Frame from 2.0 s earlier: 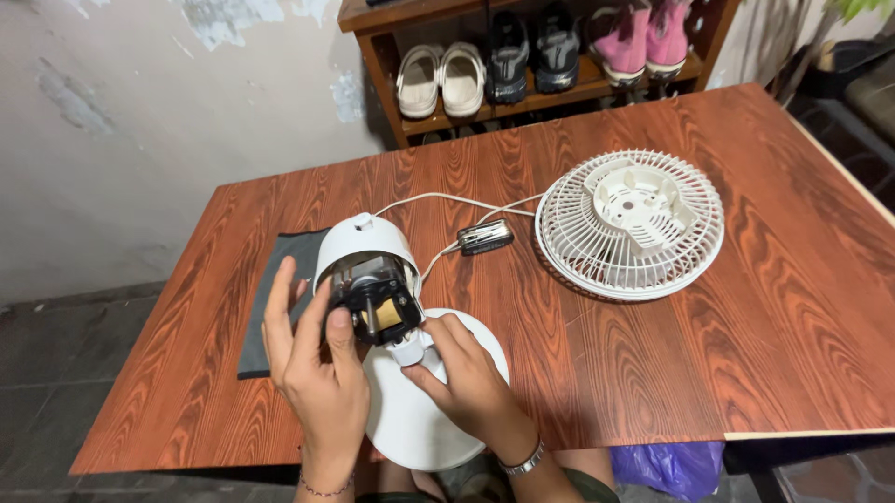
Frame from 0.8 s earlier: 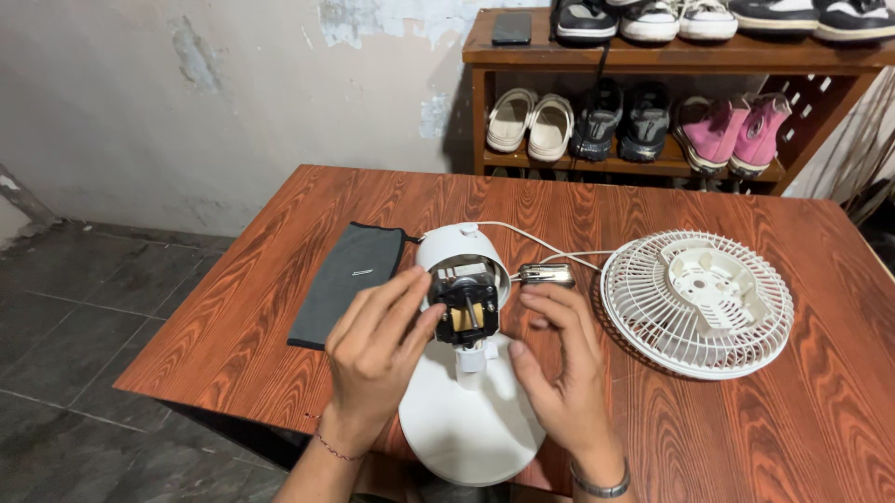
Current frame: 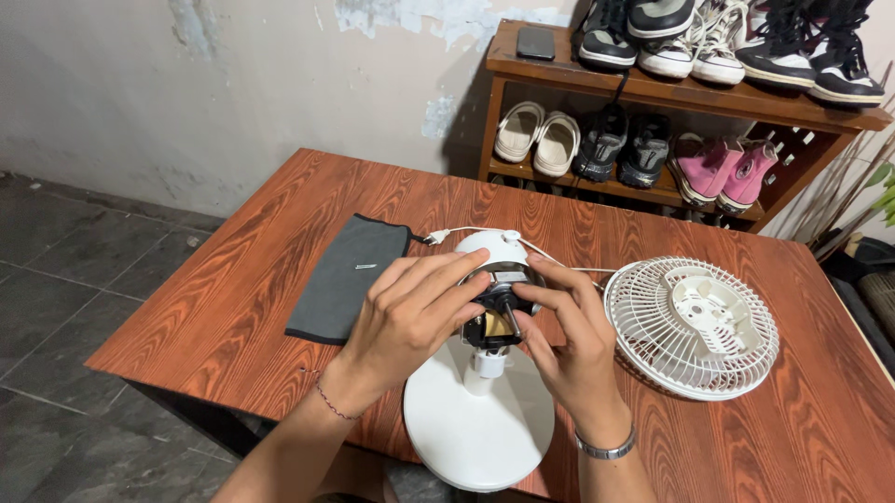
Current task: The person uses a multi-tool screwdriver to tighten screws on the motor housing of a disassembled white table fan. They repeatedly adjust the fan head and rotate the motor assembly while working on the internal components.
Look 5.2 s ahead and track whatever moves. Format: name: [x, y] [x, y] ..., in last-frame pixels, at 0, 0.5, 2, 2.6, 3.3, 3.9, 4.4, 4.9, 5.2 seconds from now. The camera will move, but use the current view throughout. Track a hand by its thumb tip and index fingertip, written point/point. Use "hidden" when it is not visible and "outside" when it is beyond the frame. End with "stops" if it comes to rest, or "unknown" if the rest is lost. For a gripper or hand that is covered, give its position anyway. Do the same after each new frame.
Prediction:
left hand: [478, 313]/[483, 274] [444, 294]/[427, 234] [504, 354]/[457, 241] [501, 347]/[454, 239] [506, 355]/[458, 247] [490, 312]/[491, 250] [497, 310]/[492, 246] [484, 297]/[469, 227] [481, 296]/[473, 229]
right hand: [513, 317]/[521, 288] [532, 321]/[527, 285] [478, 325]/[472, 291] [496, 315]/[495, 278] [504, 306]/[510, 285] [520, 382]/[543, 348] [500, 402]/[514, 371] [496, 407]/[500, 386] [493, 407]/[496, 392]

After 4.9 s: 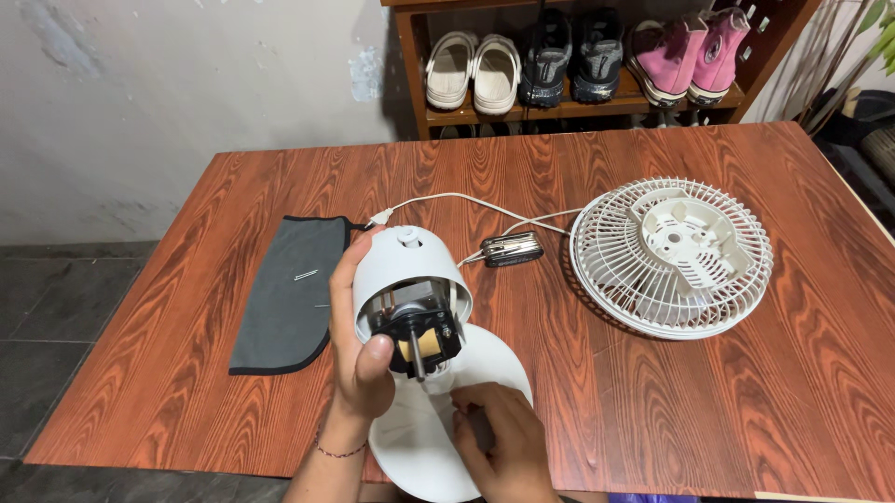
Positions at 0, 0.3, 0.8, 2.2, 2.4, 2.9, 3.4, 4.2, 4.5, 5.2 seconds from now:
black folding multi-tool: [512, 250] [512, 250] [512, 250] [501, 260] [502, 263] [488, 277] [488, 277] [488, 277] [488, 277] [504, 269]
left hand: [382, 336]/[369, 238] [381, 333]/[375, 237] [382, 335]/[373, 239] [440, 352]/[406, 259] [440, 354]/[403, 263] [441, 362]/[402, 270] [414, 332]/[388, 240] [439, 368]/[377, 238] [439, 363]/[367, 246] [405, 323]/[399, 248]
right hand: [461, 420]/[460, 397] [458, 422]/[458, 405] [456, 424]/[454, 414] [515, 279]/[506, 239] [513, 280]/[507, 242] [487, 263]/[488, 239] [433, 311]/[443, 222] [446, 299]/[432, 233] [501, 244]/[495, 217] [497, 275]/[517, 241]

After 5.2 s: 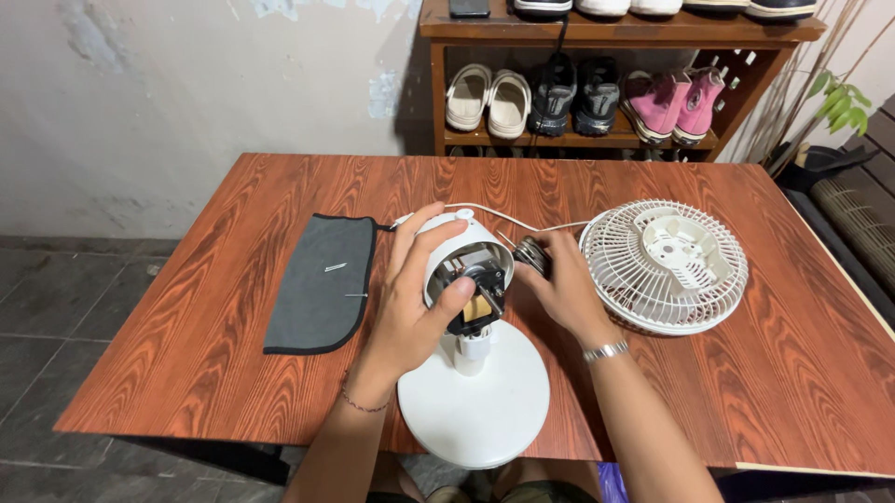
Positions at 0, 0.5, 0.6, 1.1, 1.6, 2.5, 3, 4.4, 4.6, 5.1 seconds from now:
black folding multi-tool: [533, 257] [590, 346] [592, 330] [591, 312] [572, 301] [576, 300] [562, 316] [592, 307] [611, 300] [605, 291]
left hand: [471, 282]/[461, 224] [490, 282]/[486, 218] [494, 281]/[498, 226] [495, 276]/[494, 235] stops
right hand: [518, 268]/[536, 240] [564, 348]/[561, 302] [558, 347]/[563, 295] [549, 334]/[558, 285] [532, 319]/[545, 269] [554, 335]/[563, 264] [569, 363]/[525, 317] [549, 364]/[542, 329] [555, 341]/[592, 269] [562, 342]/[566, 308]

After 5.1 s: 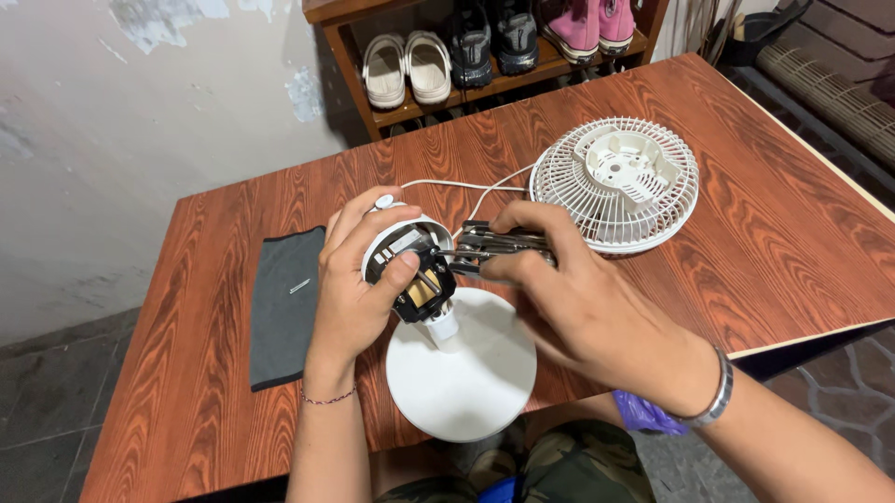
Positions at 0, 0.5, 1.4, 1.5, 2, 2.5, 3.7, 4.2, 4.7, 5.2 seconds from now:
black folding multi-tool: [501, 249] [491, 289] [485, 289] [490, 286] [501, 297] [502, 298] [520, 293] [564, 295] [552, 300] [572, 309]
right hand: [502, 305]/[494, 270] [516, 305]/[494, 271] [495, 336]/[471, 318] [480, 349]/[483, 319] [507, 334]/[472, 309] [493, 333]/[495, 282] [530, 315]/[513, 285] [559, 299]/[576, 283] [545, 288]/[562, 267] [434, 260]/[451, 264]

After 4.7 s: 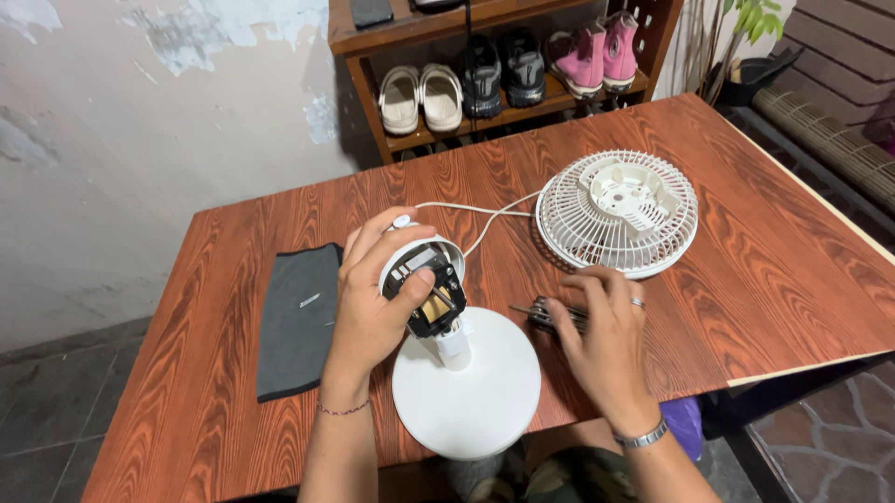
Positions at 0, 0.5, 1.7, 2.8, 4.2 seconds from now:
black folding multi-tool: [558, 316] [578, 323] [554, 313] [527, 297] [516, 290]
right hand: [552, 305]/[568, 285] [447, 274]/[463, 278] [546, 331]/[570, 281] [505, 313]/[509, 268] [498, 308]/[507, 278]

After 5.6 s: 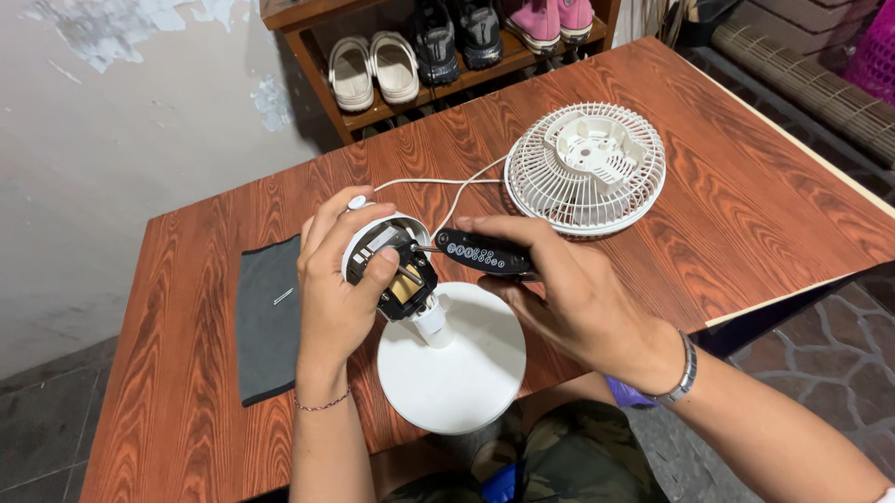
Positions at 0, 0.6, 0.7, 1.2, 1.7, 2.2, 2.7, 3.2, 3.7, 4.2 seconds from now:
black folding multi-tool: [484, 254] [483, 249] [483, 282] [492, 251] [485, 258] [478, 289] [545, 281] [537, 283] [558, 298] hidden
right hand: [486, 288]/[470, 223] [464, 306]/[468, 266] [476, 305]/[465, 246] [476, 298]/[457, 264] [499, 295]/[468, 273] [511, 298]/[474, 257] [530, 302]/[547, 257] [512, 295]/[524, 249] [412, 261]/[416, 246] [421, 287]/[418, 261]

